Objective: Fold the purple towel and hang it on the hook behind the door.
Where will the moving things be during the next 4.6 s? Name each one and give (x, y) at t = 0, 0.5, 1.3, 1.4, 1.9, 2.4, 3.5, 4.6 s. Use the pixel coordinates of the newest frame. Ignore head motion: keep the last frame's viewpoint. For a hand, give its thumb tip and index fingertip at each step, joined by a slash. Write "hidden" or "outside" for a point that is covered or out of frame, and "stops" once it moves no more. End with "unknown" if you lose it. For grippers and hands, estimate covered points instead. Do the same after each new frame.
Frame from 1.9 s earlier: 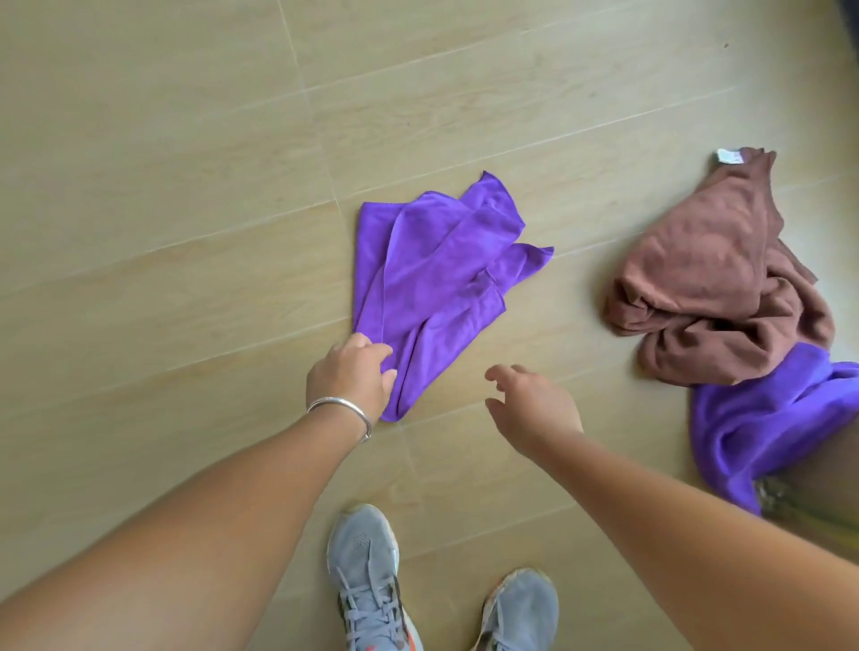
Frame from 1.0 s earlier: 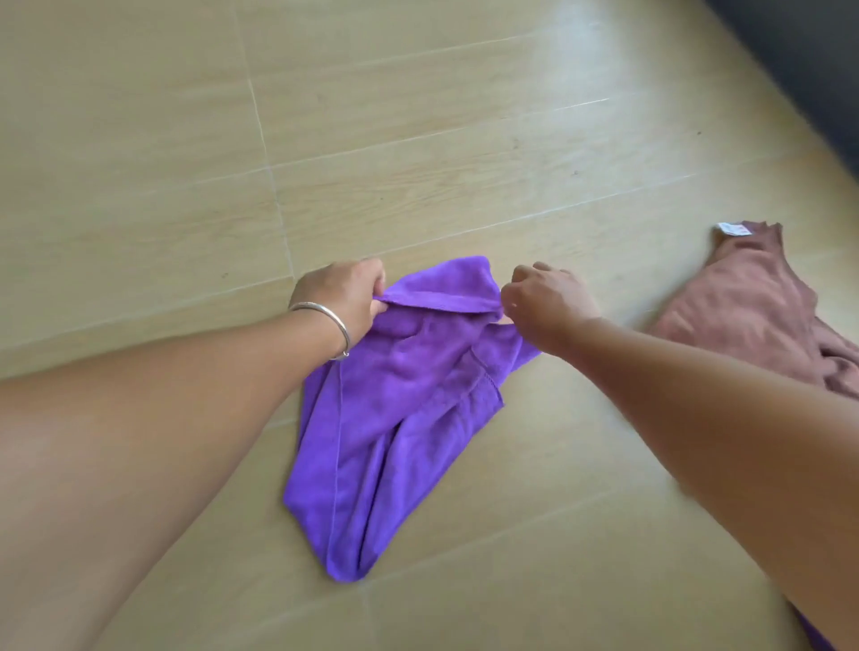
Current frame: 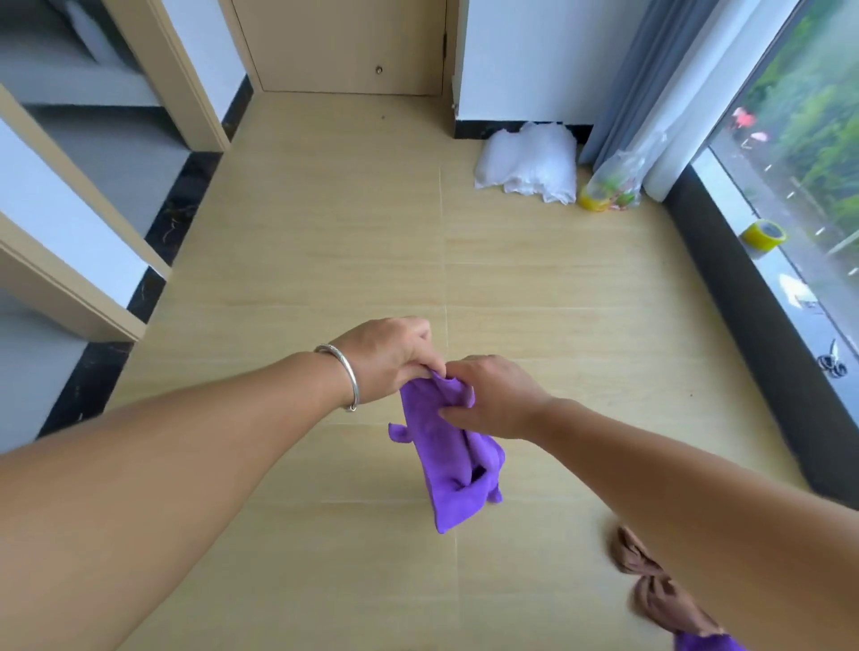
purple towel: (452, 454) (385, 401) (400, 309) (409, 325) (449, 571) outside (444, 592) (440, 553)
left hand: (430, 369)/(445, 374) (378, 311)/(392, 316) (289, 213)/(284, 217) (293, 243)/(285, 246) outside outside (417, 578)/(412, 541) (388, 624)/(389, 611)
right hand: (446, 410)/(456, 394) (446, 387)/(450, 380) (546, 232)/(552, 249) (559, 255)/(563, 270) (584, 643)/(594, 650) outside (472, 582)/(473, 548) (488, 622)/(479, 597)

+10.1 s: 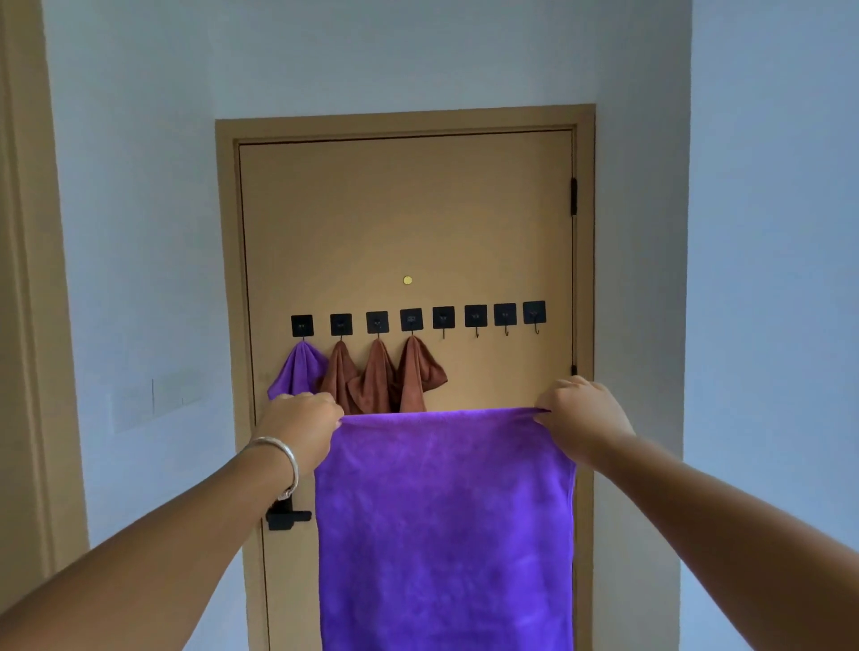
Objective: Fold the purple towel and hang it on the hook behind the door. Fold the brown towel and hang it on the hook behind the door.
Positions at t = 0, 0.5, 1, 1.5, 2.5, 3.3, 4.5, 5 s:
purple towel: (446, 534) (431, 436) (419, 385) (439, 373) (457, 394) (452, 396) hidden hidden
left hand: (337, 420)/(338, 417) (365, 367)/(368, 375) (371, 344)/(391, 343) (404, 329)/(423, 323) (440, 387)/(436, 365) (504, 342)/(506, 312) outside unknown
right hand: (532, 405)/(535, 412) (502, 365)/(506, 376) (487, 342)/(471, 344) (476, 329)/(461, 323) (461, 375)/(460, 377) (532, 345)/(533, 335) unknown

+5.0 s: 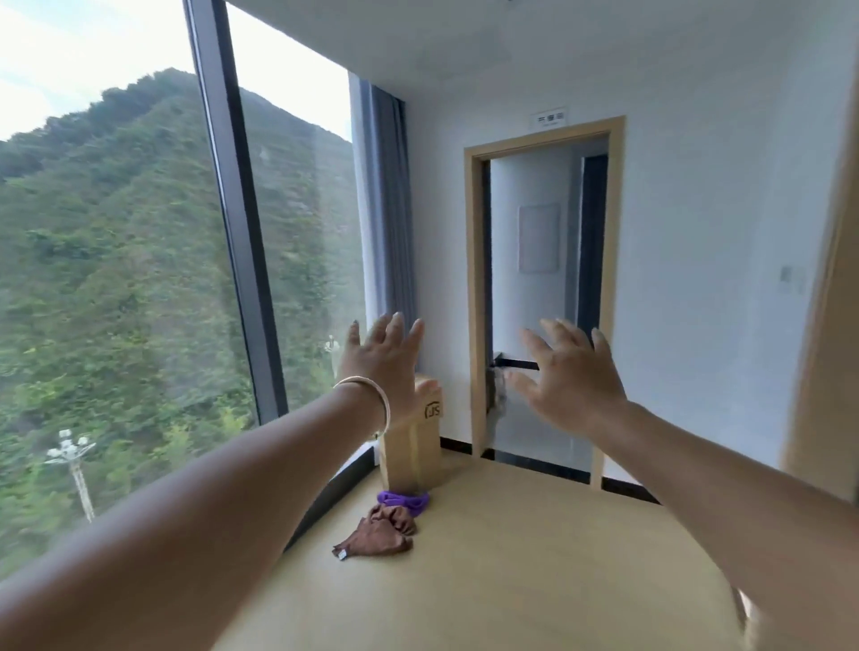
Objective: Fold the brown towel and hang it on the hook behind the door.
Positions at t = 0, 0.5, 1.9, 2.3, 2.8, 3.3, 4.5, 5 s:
left hand: (438, 373)/(421, 310) (567, 345)/(557, 302) (614, 297)/(609, 277) (607, 284)/(602, 268) (561, 289)/(554, 277) (485, 300)/(475, 290) (375, 410)/(360, 412) (380, 494)/(368, 499)
right hand: (510, 366)/(522, 325) (621, 336)/(636, 309) (651, 291)/(658, 278) (636, 281)/(642, 270) (586, 284)/(588, 276) (503, 290)/(500, 283) (386, 398)/(375, 398) (390, 478)/(381, 481)

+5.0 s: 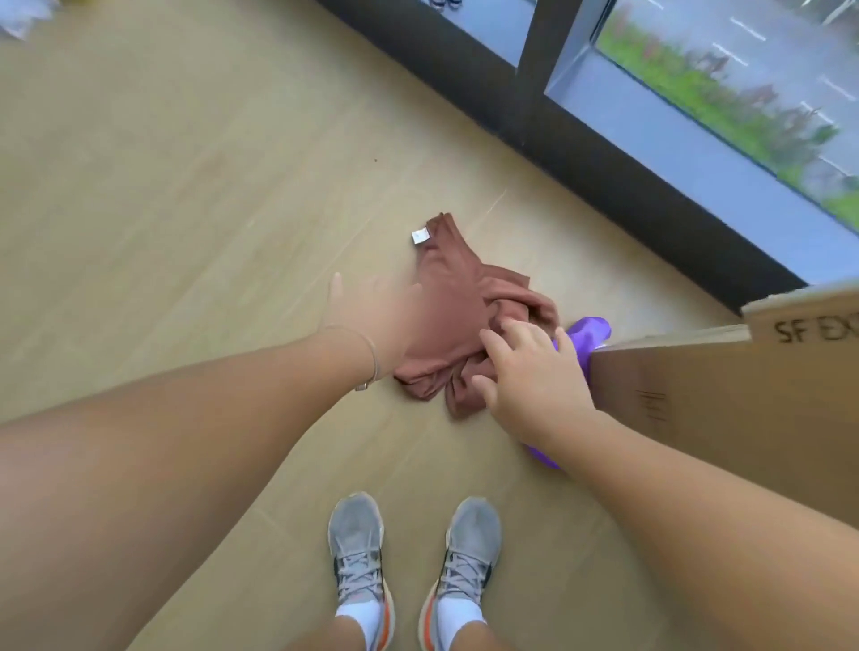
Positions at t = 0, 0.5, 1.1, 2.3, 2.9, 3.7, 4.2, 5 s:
brown towel: (440, 311) (433, 323) (383, 322) outside (236, 501) (264, 471) outside hidden
left hand: (415, 323)/(414, 278) (409, 258)/(438, 231) (329, 278)/(338, 269) outside (306, 642)/(301, 623) (291, 544)/(295, 536) outside unknown
right hand: (473, 373)/(483, 331) (450, 293)/(460, 269) (392, 287)/(393, 286) (42, 449)/(39, 440) (393, 545)/(384, 525) (408, 470)/(408, 469) (202, 508)/(194, 504) unknown

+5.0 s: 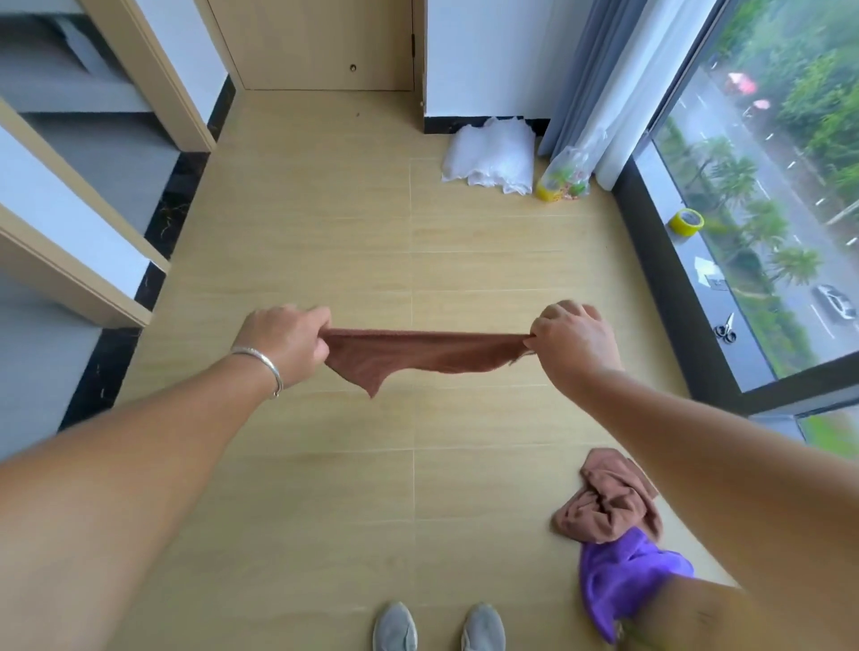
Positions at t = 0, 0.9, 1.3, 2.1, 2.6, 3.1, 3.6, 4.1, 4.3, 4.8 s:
brown towel: (423, 352) (432, 504) (436, 498) (429, 448) (430, 449) (428, 448) (441, 418) (481, 170) outside outside
left hand: (318, 336)/(321, 333) (371, 533)/(377, 533) (383, 443)/(385, 442) (414, 441)/(411, 418) (388, 506)/(396, 490) (386, 493)/(387, 480) (370, 382)/(370, 379) (294, 68)/(299, 103) outside unknown
right hand: (523, 331)/(531, 332) (508, 541)/(504, 539) (480, 431)/(477, 429) (449, 441)/(450, 421) (463, 503)/(457, 484) (484, 483)/(478, 480) (507, 377)/(507, 374) (699, 99)/(681, 86) outside unknown

